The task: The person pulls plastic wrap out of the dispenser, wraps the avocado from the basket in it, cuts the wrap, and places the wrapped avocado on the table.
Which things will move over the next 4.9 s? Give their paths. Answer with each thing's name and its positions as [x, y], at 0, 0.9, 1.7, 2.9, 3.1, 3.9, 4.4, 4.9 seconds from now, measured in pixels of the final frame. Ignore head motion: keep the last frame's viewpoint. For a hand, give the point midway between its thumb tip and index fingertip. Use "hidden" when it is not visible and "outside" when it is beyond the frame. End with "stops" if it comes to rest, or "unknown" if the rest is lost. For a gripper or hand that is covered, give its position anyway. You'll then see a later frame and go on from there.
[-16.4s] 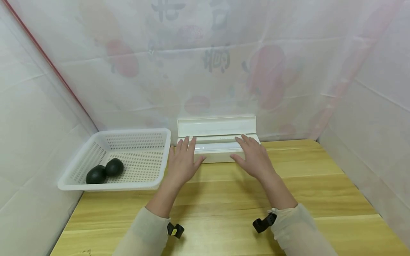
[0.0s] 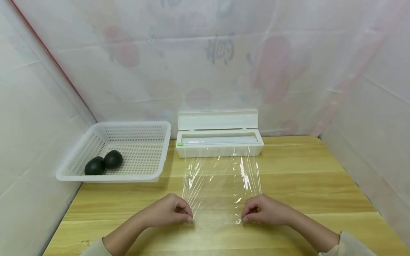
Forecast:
left hand: [197, 223] [193, 228] [192, 226] [196, 214] [198, 212] [152, 160] [119, 153] [121, 157]
right hand: [250, 223] [251, 221] [267, 229] [274, 224] stops

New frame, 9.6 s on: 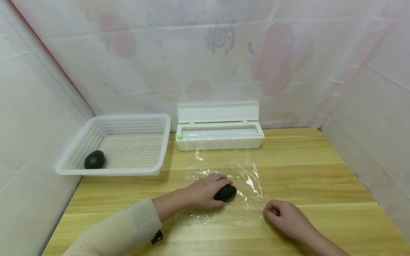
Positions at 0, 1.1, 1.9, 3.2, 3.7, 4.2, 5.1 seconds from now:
clear plastic wrap sheet: hidden [222, 181] [222, 182] [221, 175] [221, 175] [222, 173] [222, 171]
left hand: [235, 194] [209, 201] [188, 224] [195, 192] [209, 187] [232, 193] [227, 181]

